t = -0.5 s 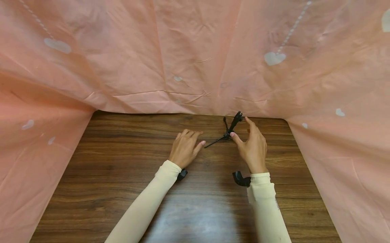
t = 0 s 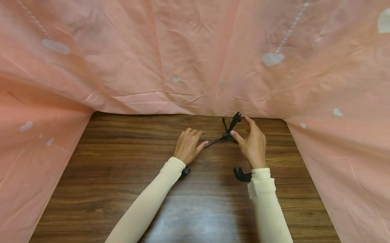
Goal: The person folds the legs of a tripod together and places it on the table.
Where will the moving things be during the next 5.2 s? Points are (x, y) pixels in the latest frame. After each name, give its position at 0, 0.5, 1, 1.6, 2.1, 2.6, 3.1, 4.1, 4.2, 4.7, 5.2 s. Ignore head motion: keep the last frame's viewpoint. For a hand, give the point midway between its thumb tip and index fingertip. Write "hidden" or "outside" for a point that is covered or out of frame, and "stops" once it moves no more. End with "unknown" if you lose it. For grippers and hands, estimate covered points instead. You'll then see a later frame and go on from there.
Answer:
small black tripod: (229, 132) (229, 132) (229, 132) (229, 132) (229, 130) (229, 130) (228, 131) (227, 136) (226, 137) (224, 139) (222, 142)
left hand: (210, 137) (215, 139) (219, 139) (223, 138) (224, 139) (224, 140) (223, 141) (221, 145) (220, 146) (219, 149) (216, 152)
right hand: (241, 123) (241, 122) (240, 121) (239, 120) (236, 120) (236, 121) (235, 123) (232, 126) (232, 127) (231, 130) (228, 134)

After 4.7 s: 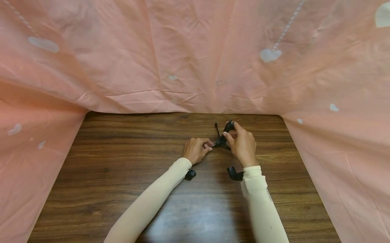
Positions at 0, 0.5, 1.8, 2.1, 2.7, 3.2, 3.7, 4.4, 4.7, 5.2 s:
small black tripod: (222, 138) (220, 141) (214, 145) (213, 145) (212, 145) (209, 147) (205, 149) (201, 150) (198, 151) (195, 153)
left hand: (216, 147) (214, 150) (207, 155) (206, 155) (206, 155) (202, 156) (199, 158) (194, 161) (192, 162) (189, 164)
right hand: (228, 128) (226, 132) (220, 137) (219, 138) (218, 138) (215, 138) (212, 139) (206, 142) (204, 142) (200, 144)

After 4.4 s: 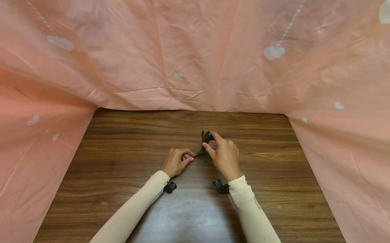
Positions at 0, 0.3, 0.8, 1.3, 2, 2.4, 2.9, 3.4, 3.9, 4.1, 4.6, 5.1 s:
small black tripod: (205, 146) (202, 147) (199, 149) (195, 150) (192, 152) (189, 154) (186, 156) stops
left hand: (198, 157) (196, 158) (192, 159) (188, 161) (186, 164) (183, 166) (179, 168) (178, 170) (180, 169) stops
right hand: (210, 138) (207, 138) (203, 140) (199, 142) (195, 145) (192, 147) (188, 150) (186, 152) (186, 155) stops

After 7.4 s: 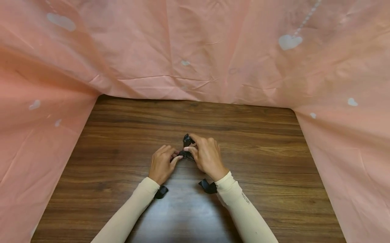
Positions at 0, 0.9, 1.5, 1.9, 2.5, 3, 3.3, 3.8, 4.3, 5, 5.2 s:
left hand: (184, 156) (183, 155) (185, 153) (184, 153) (185, 153) (186, 152) (182, 149) (183, 138) (194, 137) (197, 138) (196, 138)
right hand: (189, 145) (188, 145) (189, 144) (188, 144) (188, 145) (188, 143) (191, 140) (197, 150) (195, 160) stops

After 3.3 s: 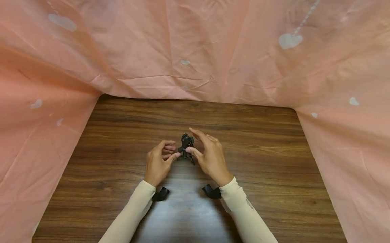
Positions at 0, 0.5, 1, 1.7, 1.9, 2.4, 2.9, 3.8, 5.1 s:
left hand: (181, 148) (183, 137) (193, 136) (196, 137) (196, 137) (195, 136) (193, 139) (193, 138) (196, 143)
right hand: (191, 140) (197, 149) (195, 159) (195, 160) (195, 159) (193, 158) (200, 155) (202, 156) (197, 159)

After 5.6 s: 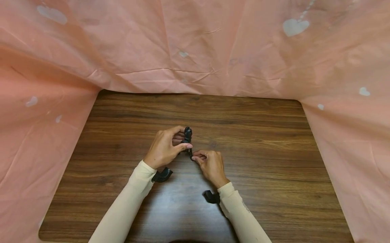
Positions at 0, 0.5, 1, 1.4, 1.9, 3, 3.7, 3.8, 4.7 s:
left hand: (194, 139) (194, 139) (195, 138) (195, 136) (193, 138) (198, 138) (197, 139) (197, 140) (188, 134)

